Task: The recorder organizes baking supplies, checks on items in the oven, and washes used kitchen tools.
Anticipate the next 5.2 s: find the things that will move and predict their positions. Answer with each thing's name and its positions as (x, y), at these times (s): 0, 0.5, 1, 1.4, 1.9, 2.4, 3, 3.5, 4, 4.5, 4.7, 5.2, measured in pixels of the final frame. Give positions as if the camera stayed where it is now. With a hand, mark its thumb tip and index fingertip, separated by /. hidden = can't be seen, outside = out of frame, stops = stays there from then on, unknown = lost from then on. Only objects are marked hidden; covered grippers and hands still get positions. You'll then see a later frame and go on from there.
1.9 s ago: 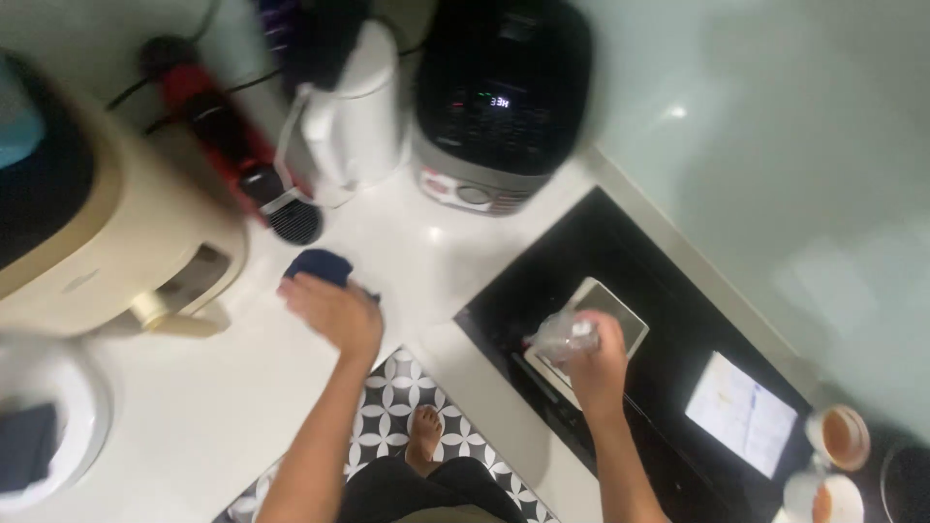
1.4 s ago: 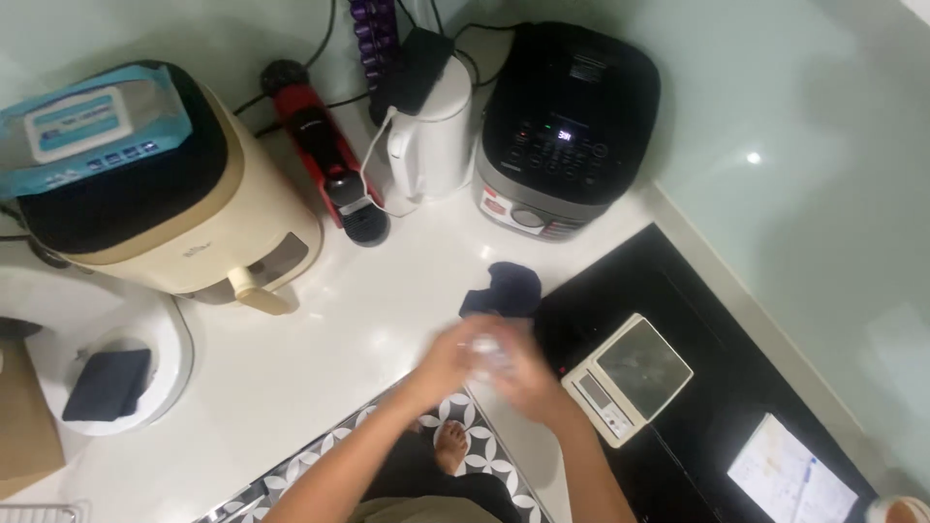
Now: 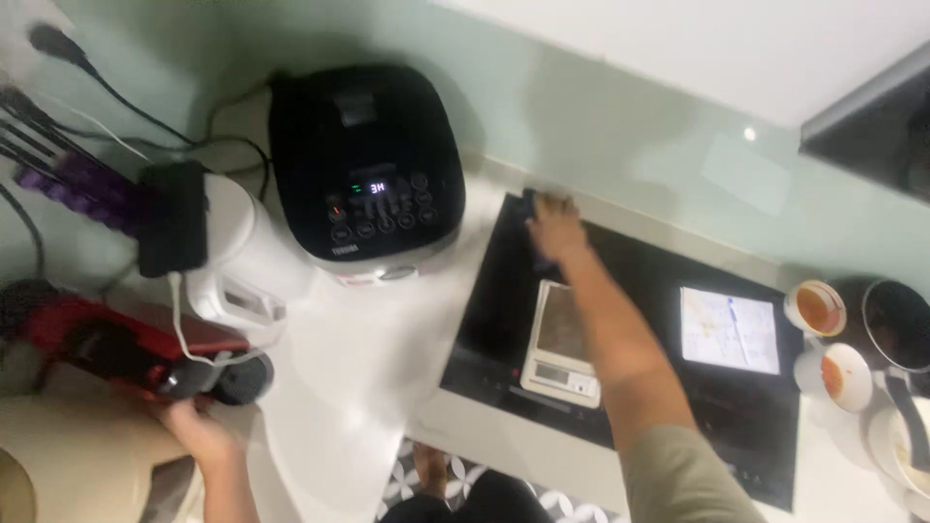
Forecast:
dark blue cloth: (539, 232) (639, 277) (487, 340) (590, 402) (591, 411) (677, 347) (864, 434) (806, 459) (603, 517) outside outside outside
clear plastic wrapper: hidden (213, 385) (238, 404) stops
white digital kitchen scale: (564, 343) (564, 343) (581, 339) (578, 286) (593, 296) stops
white handwritten paper note: (729, 330) (729, 330) (729, 330) (729, 330) (757, 325) (767, 447) (827, 496) outside outside outside outside (500, 501)
left hand: (185, 384)/(172, 362) (222, 404)/(217, 401) (511, 361)/(486, 326) (600, 411)/(593, 387) (607, 428)/(570, 389) (684, 364)/(686, 325) (841, 443)/(867, 413) (793, 469)/(819, 451) outside/(604, 502) outside/(559, 478) outside outside
right hand: (531, 221)/(540, 190) (636, 289)/(637, 259) (579, 411)/(588, 343) (575, 346)/(585, 285) (757, 327)/(768, 327) (774, 452)/(788, 446) (848, 513)/outside outside outside outside/(674, 520) outside outside

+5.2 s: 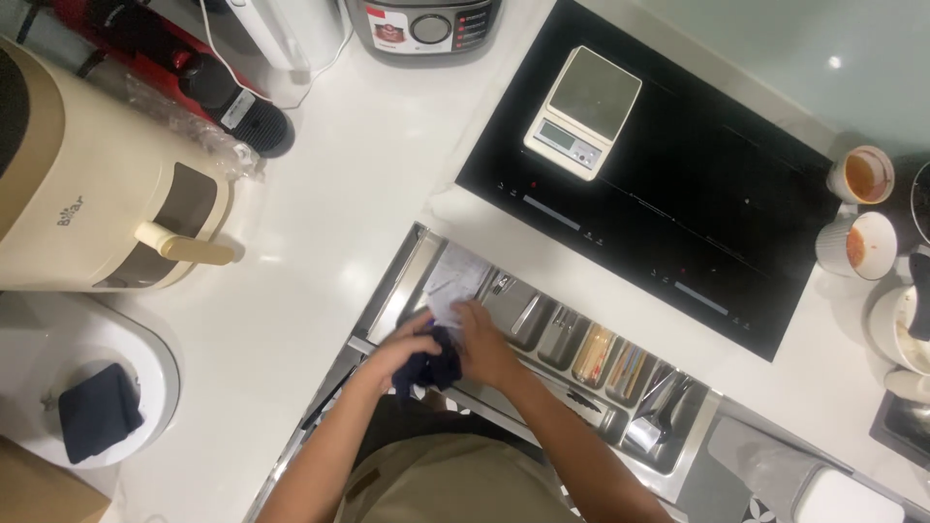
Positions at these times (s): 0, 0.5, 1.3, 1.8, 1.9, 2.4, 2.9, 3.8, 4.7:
dark blue cloth: (427, 363) (400, 341) (499, 242) (701, 236) (689, 228) (694, 238) (826, 395) (898, 396) hidden
small glass jar of white powder: (907, 385) (907, 385) (907, 385) (907, 385) (907, 385) (907, 385) (907, 385) (907, 385) (854, 427)
left hand: (437, 348)/(437, 314) (415, 321)/(416, 299) (518, 240)/(516, 216) (733, 228)/(745, 212) (714, 232)/(720, 219) (713, 237)/(730, 227) (876, 414)/(907, 393) outside/(926, 386) outside
right hand: (455, 345)/(456, 305) (458, 273)/(463, 255) outside outside outside (716, 414)/(706, 413) (712, 393)/(697, 376) outside (870, 460)/(877, 414)

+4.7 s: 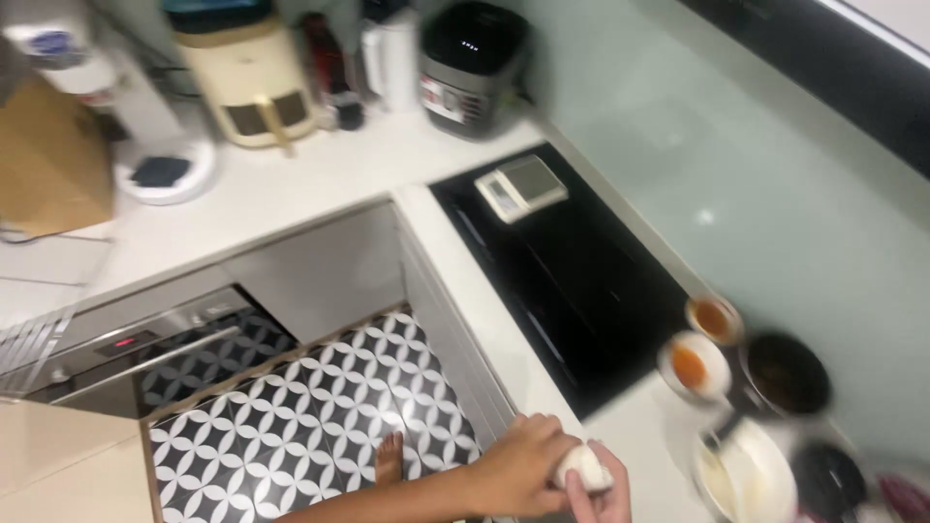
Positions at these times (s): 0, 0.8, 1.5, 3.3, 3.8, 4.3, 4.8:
small glass jar of white powder: (584, 468) (496, 254) outside hidden hidden hidden hidden
left hand: (570, 502)/(573, 454) outside outside unknown
right hand: (573, 480)/(599, 451) (453, 250)/(491, 223) outside (433, 400)/(438, 396) outside outside outside

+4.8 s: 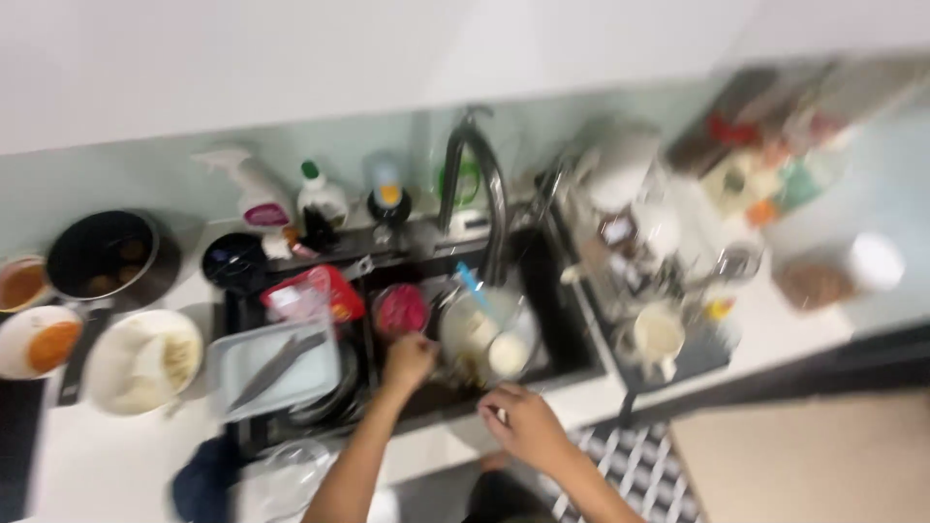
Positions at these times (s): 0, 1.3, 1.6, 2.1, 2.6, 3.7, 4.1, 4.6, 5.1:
pink dish scrubber: (401, 309) (405, 294) (430, 288) (458, 313) hidden (531, 326) (554, 324) (571, 319) (581, 320)
left hand: (433, 348)/(426, 354) (410, 287)/(410, 284) (422, 278)/(423, 272) (444, 298)/(454, 296) (481, 308)/(497, 297) (524, 319)/(521, 294) (423, 247)/(425, 250) (437, 241)/(436, 246) (498, 268)/(505, 269)
right hand: (484, 411)/(484, 408) (510, 126)/(498, 140) (525, 125)/(506, 132) (551, 145)/(529, 143) (480, 294)/(483, 276) (532, 295)/(525, 306) (554, 291)/(556, 309) (574, 288)/(572, 305) (586, 288)/(580, 303)

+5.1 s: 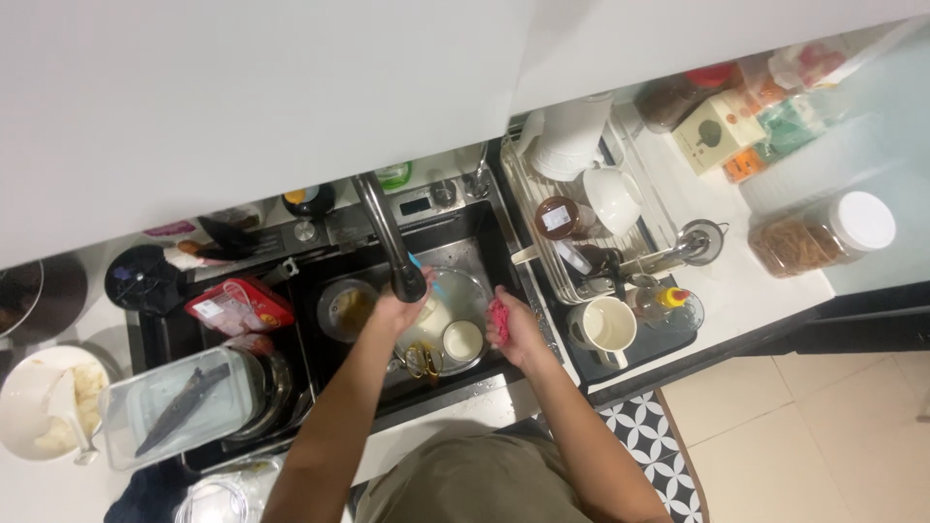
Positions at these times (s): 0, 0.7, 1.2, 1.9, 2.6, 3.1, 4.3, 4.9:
pink dish scrubber: (500, 321) (421, 351) (416, 383) (480, 339) (486, 343) (492, 369) (503, 325) (430, 366)
small white cup: (462, 340) (473, 348) (424, 319) (468, 334) (470, 330) (476, 331) (480, 319) (436, 327)
left hand: (410, 268)/(419, 267) (426, 355)/(419, 351) (417, 384)/(411, 379) (480, 350)/(465, 339) (487, 346)/(479, 331) (488, 381)/(497, 341) (502, 328)/(499, 321) (411, 341)/(416, 337)
right hand: (499, 286)/(494, 305) (475, 330)/(469, 324) (438, 328)/(415, 312) (483, 335)/(467, 316) (474, 309)/(456, 327) (476, 305)/(457, 328) (498, 355)/(489, 344) (451, 318)/(438, 318)

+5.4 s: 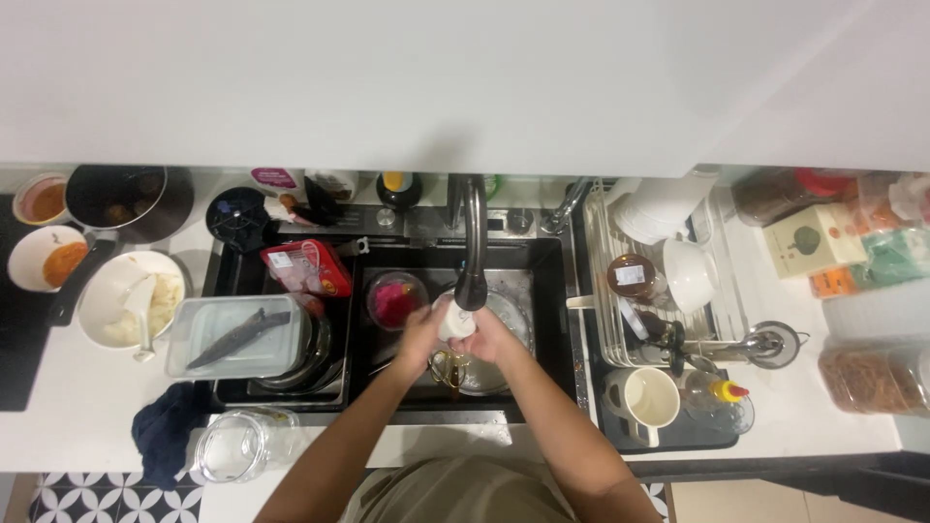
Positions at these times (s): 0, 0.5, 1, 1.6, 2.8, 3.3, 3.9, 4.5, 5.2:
small white cup: (458, 318) (467, 310) (456, 315) (454, 323) hidden (468, 322) (478, 283) (477, 280) (481, 286)
left hand: (443, 299)/(447, 307) (483, 330)/(474, 328) (469, 313)/(459, 312) (450, 300)/(449, 304) (465, 296)/(467, 304) (460, 289)/(461, 294) (460, 269)/(458, 269) (489, 309)/(486, 275) (499, 307)/(490, 286)
right hand: (463, 290)/(445, 304) (477, 291)/(444, 298) (464, 290)/(443, 294) (457, 290)/(443, 297) (472, 305)/(479, 291) (472, 292)/(463, 303) (500, 271)/(479, 265) (478, 250)/(461, 258) (480, 258)/(463, 262)

